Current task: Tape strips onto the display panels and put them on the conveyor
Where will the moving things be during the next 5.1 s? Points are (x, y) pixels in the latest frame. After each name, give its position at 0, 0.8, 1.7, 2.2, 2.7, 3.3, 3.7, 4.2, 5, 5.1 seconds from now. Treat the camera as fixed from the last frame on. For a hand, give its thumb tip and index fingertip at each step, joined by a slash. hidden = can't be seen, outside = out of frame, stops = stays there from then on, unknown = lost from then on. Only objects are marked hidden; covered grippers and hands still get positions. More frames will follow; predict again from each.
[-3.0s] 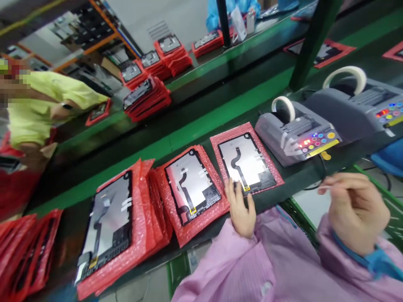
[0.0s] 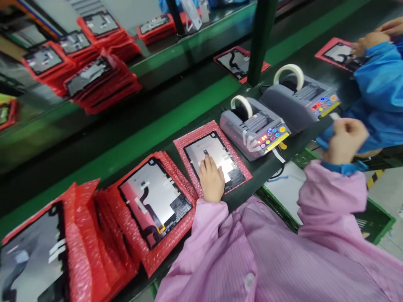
display panel on red bubble wrap: (213, 162) (213, 162) (213, 162) (212, 162) (149, 196) (144, 209) stops
display panel on red bubble wrap: (238, 63) (238, 63) (238, 63) (238, 63) (238, 63) (212, 81) (202, 96) (198, 134) (207, 155) (207, 155)
white tape strip: (335, 117) (196, 153) (128, 197) stops
white tape strip: hidden hidden hidden hidden (278, 155) (278, 155) (278, 155) (278, 155) (238, 191) (202, 178)
left hand: (220, 167)/(212, 156) (219, 164)/(210, 157) (210, 175)/(201, 164) (207, 180)/(196, 169) (142, 230)/(131, 226) (151, 254)/(133, 243) (156, 154)/(164, 149) unknown
right hand: (335, 118)/(333, 129) (208, 151)/(208, 154) (223, 154)/(227, 145) (206, 152)/(212, 149) (157, 178)/(150, 161) (209, 98)/(208, 97) (193, 112)/(192, 113) (197, 169)/(197, 168) (242, 176)/(244, 179) (207, 166)/(211, 169)

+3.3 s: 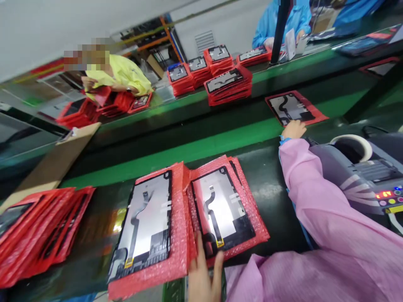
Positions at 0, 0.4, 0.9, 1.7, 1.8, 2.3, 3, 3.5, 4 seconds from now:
display panel on red bubble wrap: (292, 109) (282, 121) (277, 156) (273, 178) stops
white tape strip: (399, 223) (399, 223) (399, 223) (371, 252) (302, 209) (273, 188) (272, 188) (267, 184) (265, 178)
left hand: (216, 252)/(201, 231) (251, 165)/(254, 161) unknown
right hand: (293, 125)/(289, 124) (278, 135)/(275, 135) (283, 193)/(280, 191) (374, 235)/(372, 239) (311, 200)/(310, 203) (275, 184)/(277, 186) (273, 184)/(276, 187) (264, 178)/(268, 179) (263, 175)/(266, 176)

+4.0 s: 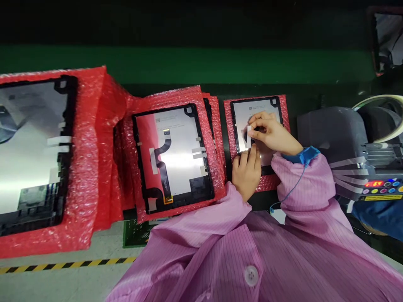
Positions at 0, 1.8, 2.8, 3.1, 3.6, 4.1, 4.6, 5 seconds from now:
display panel on red bubble wrap: (258, 138) (258, 138) (258, 138) (258, 138) (258, 138) (254, 141) (279, 155) (184, 150)
white tape strip: (249, 137) hidden hidden hidden hidden hidden (150, 156) (150, 156)
white tape strip: hidden hidden (266, 123) (265, 123) (165, 132) stops
left hand: (258, 160)/(260, 148) (262, 148)/(257, 132) (259, 146)/(259, 130) (260, 146)/(259, 130) (258, 147)/(258, 136) (244, 161)/(244, 141) (237, 197)/(217, 160) (162, 174)/(137, 160)
right hand: (246, 132)/(249, 135) outside (260, 119)/(258, 124) (260, 120)/(259, 124) (282, 120)/(284, 112) (276, 131)/(279, 139) (335, 148)/(331, 133) (196, 135)/(206, 134)

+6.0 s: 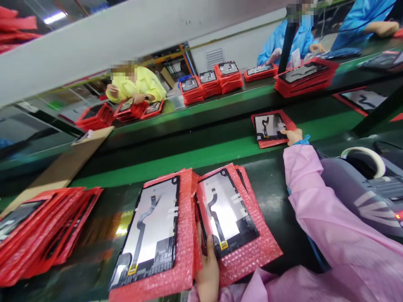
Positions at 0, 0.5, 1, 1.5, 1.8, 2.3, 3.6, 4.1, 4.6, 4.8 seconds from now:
display panel on red bubble wrap: (272, 128) (283, 185) (288, 199) stops
white tape strip: outside outside outside outside (288, 210) (279, 201) hidden (284, 200) stops
left hand: (206, 235)/(198, 220) (279, 252)/(278, 228) (299, 238)/(290, 220) (300, 229)/(287, 209) (299, 229)/(289, 210) (299, 229)/(289, 209) (297, 229)/(287, 212) (303, 221)/(293, 205) (296, 208)/(286, 192) (296, 206)/(286, 190)
right hand: (284, 123)/(287, 126) (309, 200)/(314, 192) (381, 254)/(386, 256) outside (291, 203)/(296, 206) (279, 197)/(283, 197) (281, 181)/(278, 175) unknown

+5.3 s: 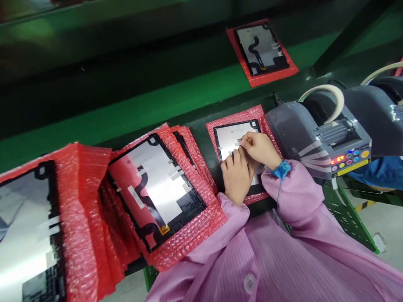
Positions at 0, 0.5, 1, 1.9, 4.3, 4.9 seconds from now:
display panel on red bubble wrap: (242, 157) (242, 157) (242, 157) (278, 199) (157, 192) (157, 192)
display panel on red bubble wrap: (261, 50) (261, 50) (261, 50) (261, 50) (235, 133) (238, 156)
white tape strip: (241, 143) (240, 142) (146, 167) stops
left hand: (248, 163)/(240, 147) (250, 161)/(239, 146) (241, 167)/(231, 152) (240, 223)/(225, 194) unknown
right hand: (243, 143)/(242, 146) (243, 143)/(242, 146) (263, 150)/(263, 140) (302, 192)/(300, 183) (260, 148)/(263, 136) (346, 192)/(328, 189)

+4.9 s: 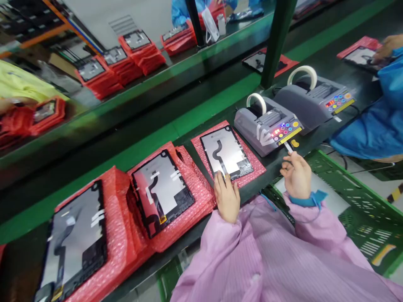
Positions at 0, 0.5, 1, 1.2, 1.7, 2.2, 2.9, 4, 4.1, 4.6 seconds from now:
white tape strip: (289, 148) (210, 168) (212, 163) (213, 163) (207, 158) (207, 158) hidden hidden hidden hidden
white tape strip: (337, 118) (337, 118) (337, 118) (337, 118) (337, 118) (359, 114) (219, 146) (216, 147) stops
left hand: (234, 182)/(228, 173) (233, 183)/(227, 176) (226, 174)/(216, 168) (225, 171)/(215, 166) (223, 166)/(216, 158) (226, 160)/(219, 152) (225, 158)/(219, 152) (225, 154)/(213, 147) (226, 152)/(213, 147) (219, 157)/(207, 150)
right hand: (293, 153)/(290, 158) (210, 161)/(216, 162) (210, 158)/(213, 160) (211, 158)/(211, 157) (253, 156)/(249, 155) (266, 146)/(264, 147) (218, 146)/(219, 149) (236, 149)/(239, 141) (236, 149)/(240, 142) (238, 148)/(238, 149)

